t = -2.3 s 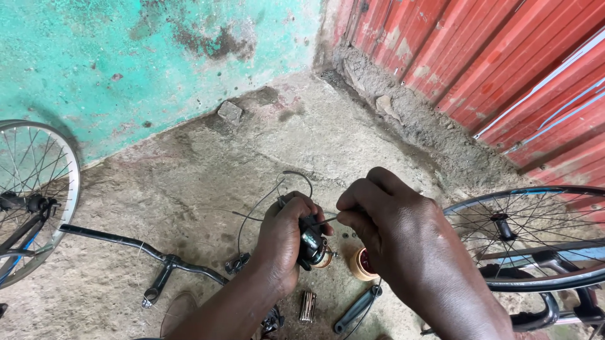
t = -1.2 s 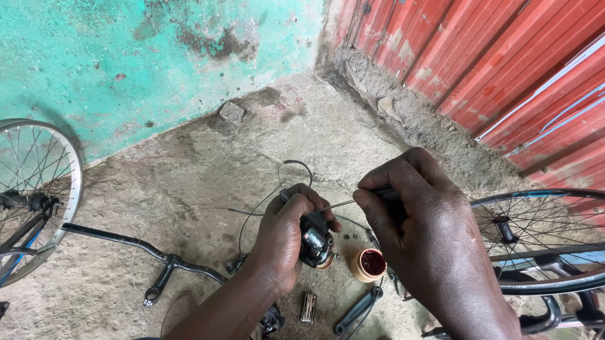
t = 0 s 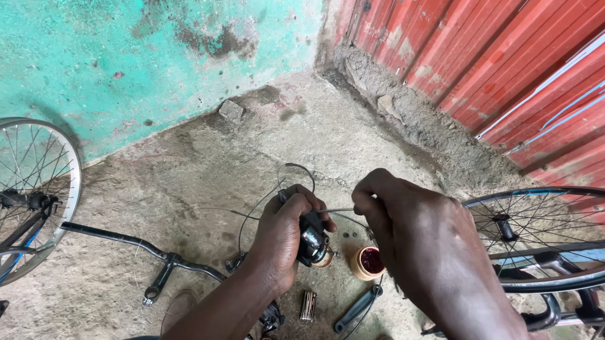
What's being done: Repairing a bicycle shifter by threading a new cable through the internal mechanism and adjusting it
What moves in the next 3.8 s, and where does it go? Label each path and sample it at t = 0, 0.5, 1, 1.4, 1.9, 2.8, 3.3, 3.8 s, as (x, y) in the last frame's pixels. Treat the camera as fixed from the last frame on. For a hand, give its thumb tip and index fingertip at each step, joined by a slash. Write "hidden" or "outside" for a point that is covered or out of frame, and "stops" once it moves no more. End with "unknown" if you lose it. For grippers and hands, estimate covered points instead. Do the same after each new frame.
black bicycle shifter with cable: (311, 238) (309, 238) (315, 241) (311, 240) (308, 239) (309, 238) (303, 237) (310, 203)
black-handled screwdriver: (355, 209) (359, 207) (364, 213) (358, 213) (356, 213) (360, 212) (343, 219) (335, 194)
left hand: (311, 211)/(314, 211) (310, 211)/(315, 212) (316, 213)/(319, 216) (312, 211)/(318, 213) (306, 202)/(316, 212) (309, 205)/(318, 213) (302, 198)/(315, 218) (280, 167)/(315, 169)
right hand: (364, 205)/(366, 209) (361, 218)/(360, 197) (361, 192)/(374, 204) (359, 204)/(356, 179) (352, 214)/(349, 205) (353, 217)/(358, 194) (349, 221)/(355, 227) (339, 194)/(311, 201)

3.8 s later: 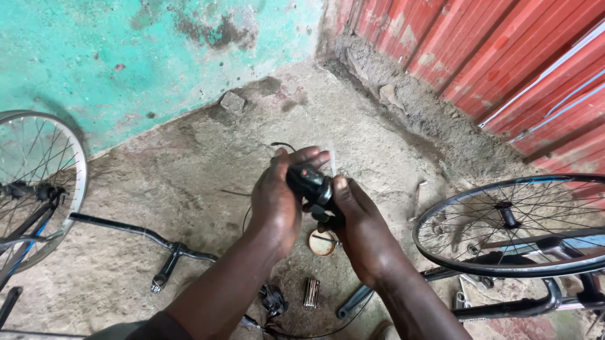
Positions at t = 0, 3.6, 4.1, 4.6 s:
black bicycle shifter with cable: (310, 186) (354, 195) (356, 192) (359, 191)
black-handled screwdriver: (335, 177) (380, 177) (384, 176) (390, 179)
right hand: (339, 176)/(312, 184) (362, 172)/(347, 185) (364, 169)/(347, 181) (375, 165)/(351, 178)

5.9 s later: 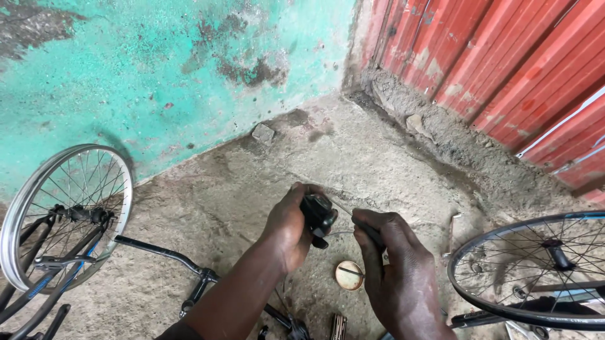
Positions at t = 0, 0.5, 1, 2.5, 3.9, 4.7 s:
black bicycle shifter with cable: (318, 213) (328, 229) (311, 204) (325, 207) (314, 187) (319, 202)
black-handled screwdriver: (357, 222) (350, 213) (361, 233) (363, 230) (343, 236) (357, 228)
left hand: (302, 188)/(322, 192) (303, 179)/(340, 214) (296, 168)/(318, 186) (309, 183)/(332, 200) (308, 189)/(321, 192) (305, 173)/(324, 191)
right hand: (363, 232)/(357, 216) (357, 228)/(354, 209) (363, 241)/(366, 232) (364, 241)/(368, 229) (345, 242)/(335, 246) (374, 229)/(344, 240)

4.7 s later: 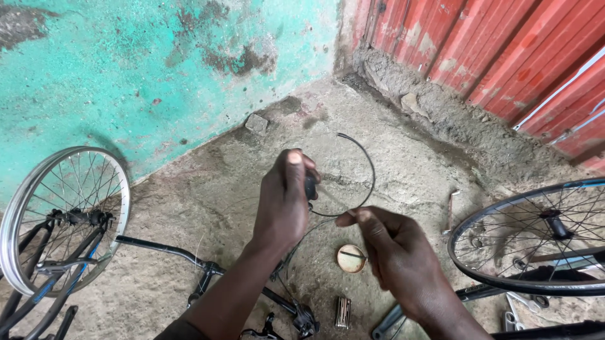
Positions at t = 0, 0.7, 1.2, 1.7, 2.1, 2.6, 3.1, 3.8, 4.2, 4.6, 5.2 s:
black bicycle shifter with cable: (310, 187) (335, 196) (328, 207) (336, 215) (338, 221) (328, 225) (327, 225) (331, 222) (327, 222) stops
black-handled screwdriver: (350, 211) (360, 197) (353, 203) (347, 201) (347, 205) (341, 212) (341, 216) (342, 211) stops
left hand: (293, 159)/(314, 176) (318, 173)/(330, 175) (297, 165)/(328, 188) (303, 172)/(335, 191) (298, 172)/(337, 200) (281, 172)/(327, 201) (279, 173)/(329, 201) (284, 174)/(328, 201) (282, 172)/(328, 202) stops
right hand: (366, 211)/(338, 223) (334, 216)/(347, 200) (320, 241)/(337, 200) (320, 251)/(335, 197) (328, 247)/(333, 211) (332, 251)/(331, 216) (327, 254)/(330, 215) (323, 258)/(330, 208) (324, 252)/(330, 211) (333, 244)/(337, 227) (335, 244)/(338, 220)

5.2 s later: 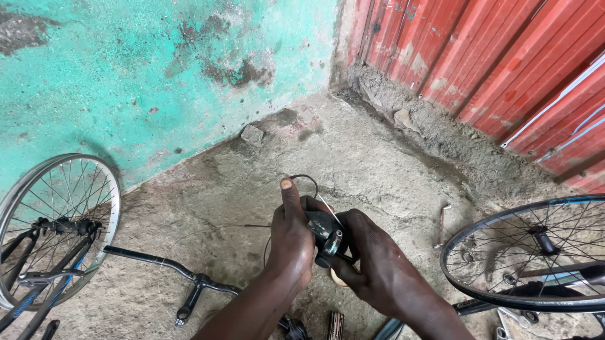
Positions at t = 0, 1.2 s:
right hand: (333, 260)/(336, 235) (321, 264)/(331, 226)

